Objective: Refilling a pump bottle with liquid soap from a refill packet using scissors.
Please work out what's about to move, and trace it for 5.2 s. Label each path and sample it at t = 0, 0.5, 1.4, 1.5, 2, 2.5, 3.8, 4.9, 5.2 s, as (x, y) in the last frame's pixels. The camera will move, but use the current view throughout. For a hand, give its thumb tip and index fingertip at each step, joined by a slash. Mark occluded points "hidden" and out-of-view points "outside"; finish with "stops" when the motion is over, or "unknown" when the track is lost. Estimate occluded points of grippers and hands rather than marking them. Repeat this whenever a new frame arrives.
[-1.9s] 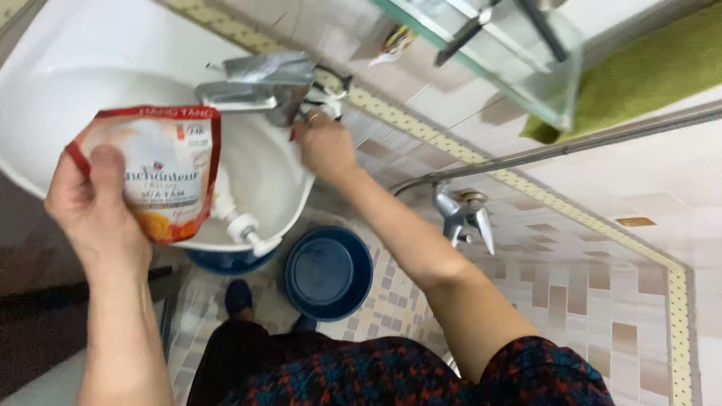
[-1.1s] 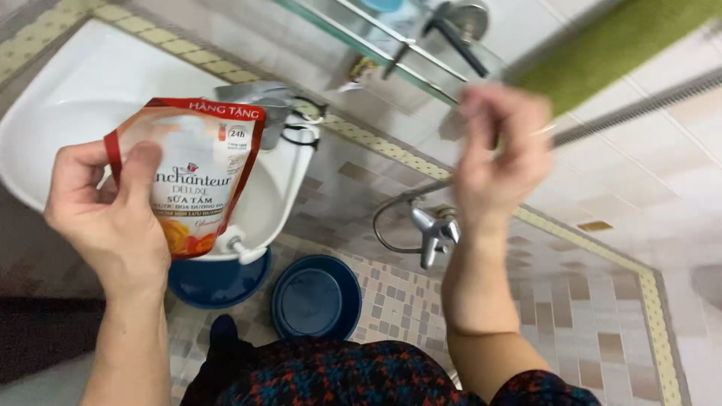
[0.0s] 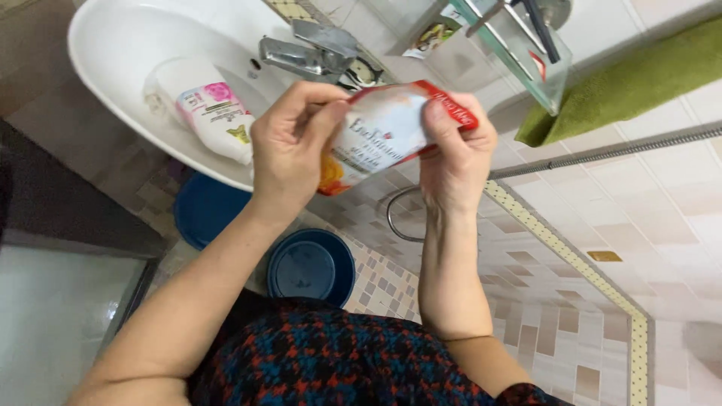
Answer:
red and white soap refill pouch: (381, 135) (372, 154) (419, 178) (423, 181) (422, 183) (392, 174) (337, 89) stops
white plastic soap bottle: (210, 109) (210, 109) (210, 109) (210, 109) (210, 109) (210, 109) (203, 121) (103, 79) (116, 89)
white pump head: (268, 188) (268, 188) (268, 188) (268, 188) (268, 188) (268, 188) (272, 203) (8, 51) (60, 70)
crumpled beige wipe: (156, 106) (156, 106) (156, 106) (156, 106) (156, 106) (156, 106) (156, 106) (196, 125) (200, 125)
left hand: (345, 98)/(351, 100) (351, 114)/(356, 115) (429, 149)/(448, 134) (432, 155)/(446, 138) (413, 147)/(413, 144) (365, 135)/(369, 140) (243, 184)/(256, 162) (95, 69)/(39, 24) (116, 84)/(82, 56)
right hand: (439, 104)/(439, 98) (418, 121)/(421, 116) (464, 157)/(463, 146) (471, 153)/(480, 127) (481, 148)/(482, 147) (424, 171)/(456, 121) (323, 134)/(370, 111) (229, 143)/(220, 147) (221, 123)/(222, 119)

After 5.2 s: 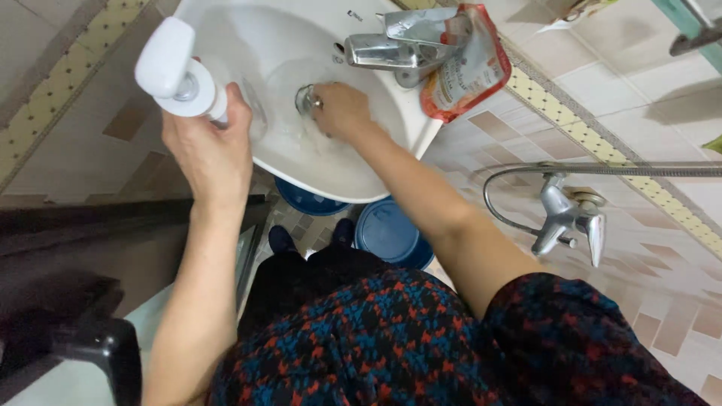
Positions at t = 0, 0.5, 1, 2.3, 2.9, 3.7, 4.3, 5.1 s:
red and white soap refill pouch: (469, 68) (469, 68) (469, 68) (469, 68) (469, 68) (475, 96) (475, 81) (481, 102)
white plastic soap bottle: (231, 96) (269, 112) (289, 103) (289, 108) (301, 109) (329, 120) (329, 110) (318, 74)
white pump head: (173, 70) (225, 49) (275, 51) (265, 0) (281, 43) (299, 42) (288, 10) outside
crumpled beige wipe: (315, 133) (326, 142) hidden (344, 137) stops
left hand: (234, 94)/(201, 65) (273, 85)/(243, 60) (301, 84)/(270, 43) (294, 118)/(267, 60) (293, 94)/(260, 32) (316, 64)/(288, 34) (302, 42)/outside (316, 58)/outside
right hand: (319, 110)/(319, 104) (323, 117)/(319, 107) (276, 101)/(299, 45) (282, 57)/outside (291, 92)/(291, 14) (454, 154)/(509, 124) (476, 110)/(477, 110) (461, 130)/(475, 139)

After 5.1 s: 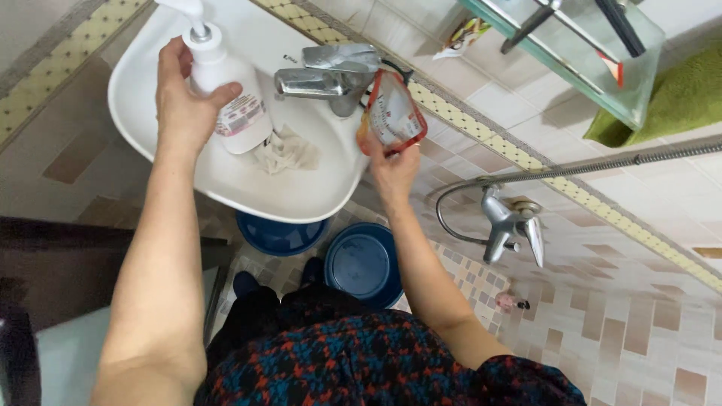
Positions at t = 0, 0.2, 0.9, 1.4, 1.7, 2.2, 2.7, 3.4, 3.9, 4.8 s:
red and white soap refill pouch: (391, 113) (393, 115) (411, 117) (392, 114) (342, 96) (326, 80) (380, 119) (429, 163) (421, 149) (404, 105)
white plastic soap bottle: (233, 104) (236, 100) (215, 78) (191, 92) stops
white pump head: (195, 20) (195, 14) outside outside stops
left hand: (233, 92)/(183, 40) (240, 91)/(185, 34) (205, 68)/(153, 18) (283, 97)/(244, 48) (399, 137)/(261, 23) (362, 116)/outside (404, 141)/(330, 27) (472, 148)/(400, 69) (439, 117)/(382, 61) (436, 112)/(317, 33)
right hand: (372, 137)/(387, 143) (365, 140)/(386, 132) (379, 143)/(391, 134) (345, 160)/(366, 123) (319, 154)/(333, 120) (343, 167)/(345, 140) (431, 81)/(419, 80) (483, 141)/(487, 137) (452, 140)/(451, 134) (390, 218)/(448, 125)

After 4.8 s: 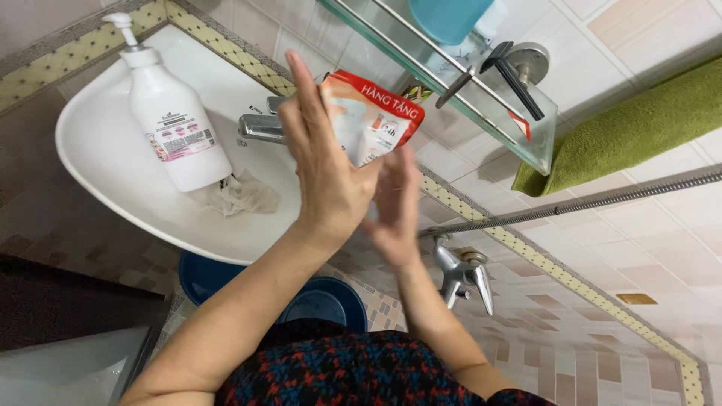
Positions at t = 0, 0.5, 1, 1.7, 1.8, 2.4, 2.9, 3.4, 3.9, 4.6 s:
red and white soap refill pouch: (363, 124) (369, 117) (396, 134) (379, 168) (373, 171) (330, 190) (285, 189) (282, 191) (287, 190) (292, 185)
white plastic soap bottle: (177, 127) (177, 127) (177, 127) (201, 139) (200, 139) (215, 158) (211, 181) stops
white pump head: (129, 36) (129, 36) (129, 36) (142, 47) (141, 46) (185, 121) (157, 132) (166, 127) (185, 125) (197, 125)
left hand: (390, 136)/(299, 65) (410, 157)/(296, 65) (396, 188)/(319, 81) (142, 48)/(124, 61) (152, 44)/(151, 56) (202, 127)/(197, 115) (169, 128)/(172, 113) (176, 143)/(187, 115) (195, 140)/(194, 119) (204, 141)/(204, 124)
right hand: (354, 224)/(399, 146) (353, 187)/(390, 148) (371, 197)/(418, 141) (361, 231)/(391, 161) (358, 233)/(388, 162) (332, 245)/(344, 182) (297, 241)/(302, 179) (296, 239)/(296, 182) (304, 231)/(296, 176) (312, 222)/(303, 168)

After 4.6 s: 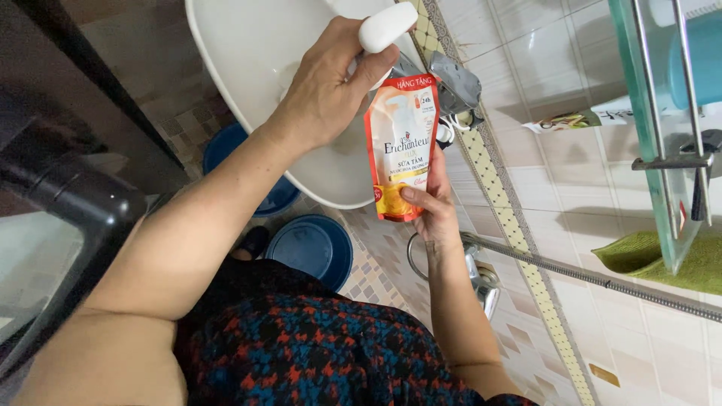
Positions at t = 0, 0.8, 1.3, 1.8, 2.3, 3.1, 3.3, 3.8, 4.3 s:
red and white soap refill pouch: (403, 147) (408, 146) (410, 145) (410, 145) (412, 144) (416, 130) (423, 123) (428, 119) (433, 114)
white pump head: (386, 32) (379, 37) (375, 38) (371, 39) (368, 38) (358, 21) (356, 14) (348, 10) (344, 6)
left hand: (388, 58)/(390, 34) (388, 64)/(390, 40) (387, 65)/(388, 43) (384, 66)/(389, 44) (381, 64)/(383, 54) (370, 45)/(377, 37) (370, 38)/(376, 36) (362, 31)/(375, 25) (365, 28)/(377, 25)
right hand: (404, 198)/(421, 136) (419, 197)/(427, 134) (420, 196)/(429, 131) (422, 194)/(431, 132) (430, 193)/(434, 131) (439, 179)/(442, 116) (451, 173)/(450, 107) (459, 169)/(454, 99) (464, 162)/(458, 92)

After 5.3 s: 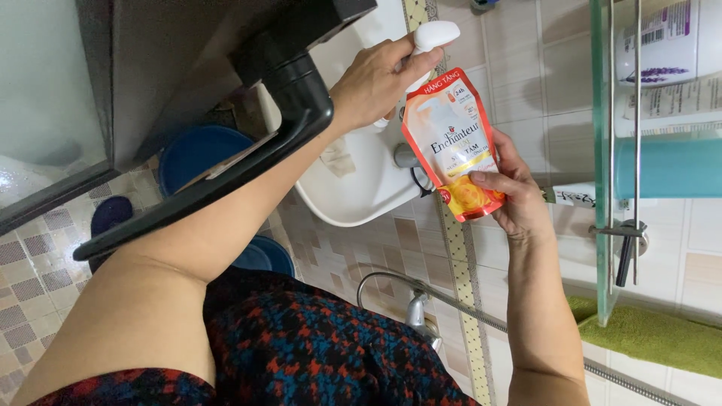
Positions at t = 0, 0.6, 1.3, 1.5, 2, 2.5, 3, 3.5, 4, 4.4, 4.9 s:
red and white soap refill pouch: (452, 142) (454, 139) (460, 134) (462, 134) (465, 132) (464, 131) (464, 129) stops
left hand: (434, 57)/(424, 68) (431, 57)/(432, 55) stops
right hand: (479, 184)/(477, 130) (484, 179)/(481, 126) (490, 174)/(490, 120) (492, 173)/(494, 118) (494, 172)/(497, 116) (496, 170)/(500, 116) (497, 167)/(502, 115) (498, 165)/(505, 113) (499, 163)/(506, 113) stops

